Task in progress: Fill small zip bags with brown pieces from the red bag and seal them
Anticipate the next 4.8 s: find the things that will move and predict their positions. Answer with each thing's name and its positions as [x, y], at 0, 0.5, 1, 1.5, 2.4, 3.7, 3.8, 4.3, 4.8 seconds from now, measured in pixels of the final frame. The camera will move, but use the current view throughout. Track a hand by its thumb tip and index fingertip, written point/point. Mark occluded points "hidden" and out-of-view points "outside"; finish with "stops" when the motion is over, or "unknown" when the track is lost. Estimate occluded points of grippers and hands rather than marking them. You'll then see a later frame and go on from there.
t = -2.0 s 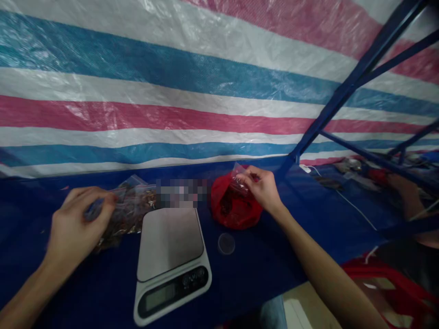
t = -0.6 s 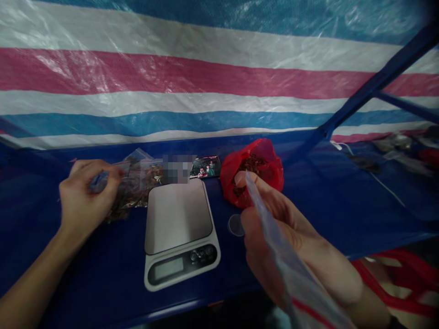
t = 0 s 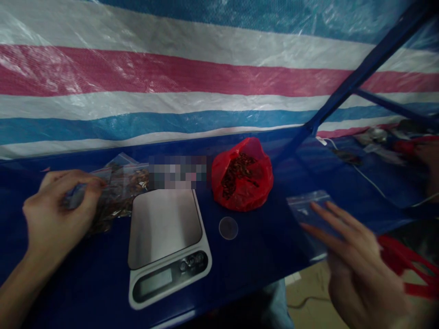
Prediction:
small clear zip bag: [312, 222] [289, 222] stops
left hand: [99, 183]/[100, 186] [98, 186]/[100, 187] [94, 186]/[98, 188] [97, 186]/[102, 187] [99, 185]/[101, 187] [89, 183]/[94, 185] [85, 183]/[90, 185] [84, 186]/[90, 187] [86, 188]/[88, 189]
right hand: [313, 246]/[295, 223] [293, 197]/[273, 189] [254, 169]/[234, 170] [237, 171]/[226, 171] [236, 172]/[226, 170] [243, 171]/[236, 172] [243, 169]/[239, 169] [247, 155]/[241, 152] [247, 167]/[243, 169]

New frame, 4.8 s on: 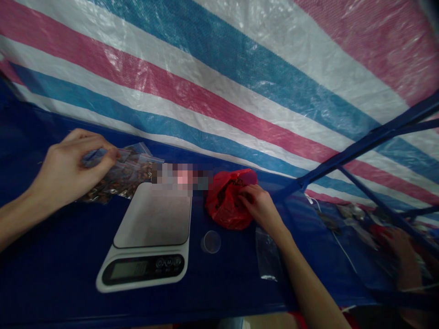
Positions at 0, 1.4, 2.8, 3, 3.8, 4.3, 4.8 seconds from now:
small clear zip bag: hidden hidden [207, 133] [206, 149] [204, 141] [205, 139] [197, 139]
left hand: [118, 158]/[117, 160] [139, 179]/[149, 166] [212, 114]/[207, 133] [217, 124]/[210, 143] [208, 134]/[207, 140] [213, 121]/[208, 140] [196, 142]/[198, 148]
right hand: [242, 195]/[239, 195] [262, 182]/[254, 195] [205, 117]/[209, 133] [197, 129]/[202, 138] [197, 124]/[205, 133] [202, 120]/[206, 137] [188, 128]/[200, 141]

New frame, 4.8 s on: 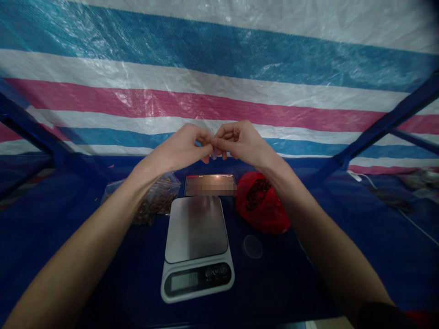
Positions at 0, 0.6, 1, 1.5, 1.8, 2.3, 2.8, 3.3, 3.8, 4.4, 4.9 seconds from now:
small clear zip bag: [213, 149] [209, 155] [203, 132] [241, 117] [273, 164] [259, 185] [271, 185] [277, 179] [282, 169] [312, 244] [350, 297]
left hand: [212, 151]/[215, 157] [205, 151]/[204, 157] [206, 132]/[203, 145] [196, 81]/[195, 130] [150, 177]/[147, 188] [133, 177]/[130, 191] [133, 177]/[131, 190] [139, 181]/[133, 193] [139, 180]/[133, 194] [163, 195]/[170, 181] [149, 168]/[151, 172]
right hand: [202, 143]/[216, 150] [208, 150]/[217, 154] [217, 125]/[218, 129] [232, 115]/[233, 131] [271, 139]/[286, 156] [252, 192]/[249, 184] [265, 185]/[275, 190] [274, 176]/[277, 184] [288, 155]/[285, 165] [320, 272]/[310, 241] [357, 256]/[364, 225]

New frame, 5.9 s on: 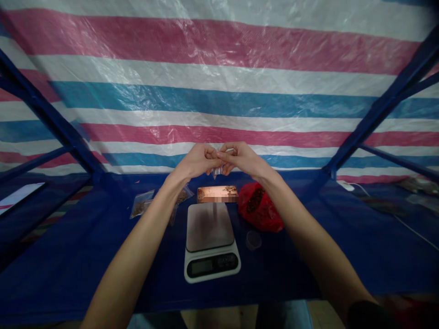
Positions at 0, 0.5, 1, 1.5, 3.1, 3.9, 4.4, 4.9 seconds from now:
small clear zip bag: [217, 167] [213, 173] [216, 161] [218, 169] [266, 178] [265, 196] [266, 187] [278, 173]
left hand: [226, 162]/[221, 168] [226, 165]/[212, 169] [218, 155]/[215, 159] [214, 166]/[211, 169] [180, 187]/[179, 189] [170, 185]/[169, 187] stops
right hand: [211, 156]/[220, 160] [214, 164]/[215, 162] [212, 153]/[216, 161] [221, 165]/[223, 168] [261, 156]/[271, 173] [262, 188]/[263, 194] [265, 179]/[266, 187] [295, 170]/[281, 171]

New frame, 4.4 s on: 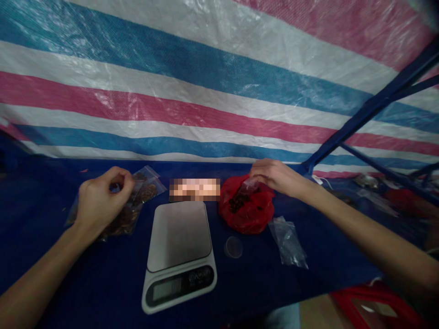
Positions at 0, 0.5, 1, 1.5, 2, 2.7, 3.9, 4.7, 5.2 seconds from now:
small clear zip bag: [251, 183] [268, 169] [290, 246] [290, 240] stops
small clear zip bag: hidden hidden hidden hidden hidden [147, 184] [147, 184] [141, 183] [137, 187]
left hand: [129, 178]/[129, 179] [130, 177]/[131, 180] [153, 188]/[154, 179] [154, 192]/[162, 186] [151, 191]/[158, 190] [153, 192]/[157, 186] [133, 187]/[146, 180] [131, 172]/[127, 180] [136, 172]/[135, 181]
right hand: [252, 175]/[252, 185] [290, 170]/[273, 168] [304, 264]/[292, 235] [259, 196]/[254, 203] [249, 198]/[244, 194] [249, 192]/[244, 192] [252, 195]/[242, 197] [248, 199]/[238, 203] [249, 200]/[238, 204]

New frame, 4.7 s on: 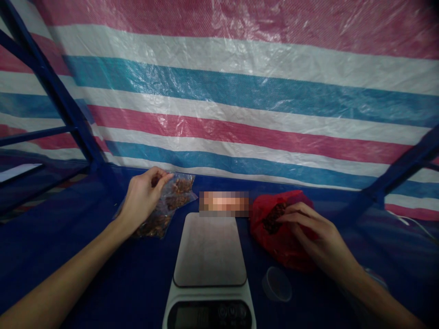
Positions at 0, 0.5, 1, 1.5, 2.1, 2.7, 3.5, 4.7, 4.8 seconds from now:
small clear zip bag: [176, 189] [174, 190] [177, 191] [175, 194] [177, 195] [171, 196] [185, 195] [232, 207] [237, 211]
left hand: [172, 175]/[167, 183] [177, 173]/[174, 183] [179, 180]/[176, 188] [174, 181]/[169, 192] [173, 181]/[168, 194] [171, 181]/[166, 189] [188, 191]/[184, 204] [255, 201]/[238, 203] [258, 207]/[240, 208]
right hand: [291, 220]/[278, 224] [293, 221]/[279, 224] [294, 222]/[280, 223] [295, 222]/[281, 219] [295, 226]/[281, 224] [294, 225]/[278, 222] [300, 221]/[287, 217] [235, 202]/[241, 201] [237, 207]/[241, 205]

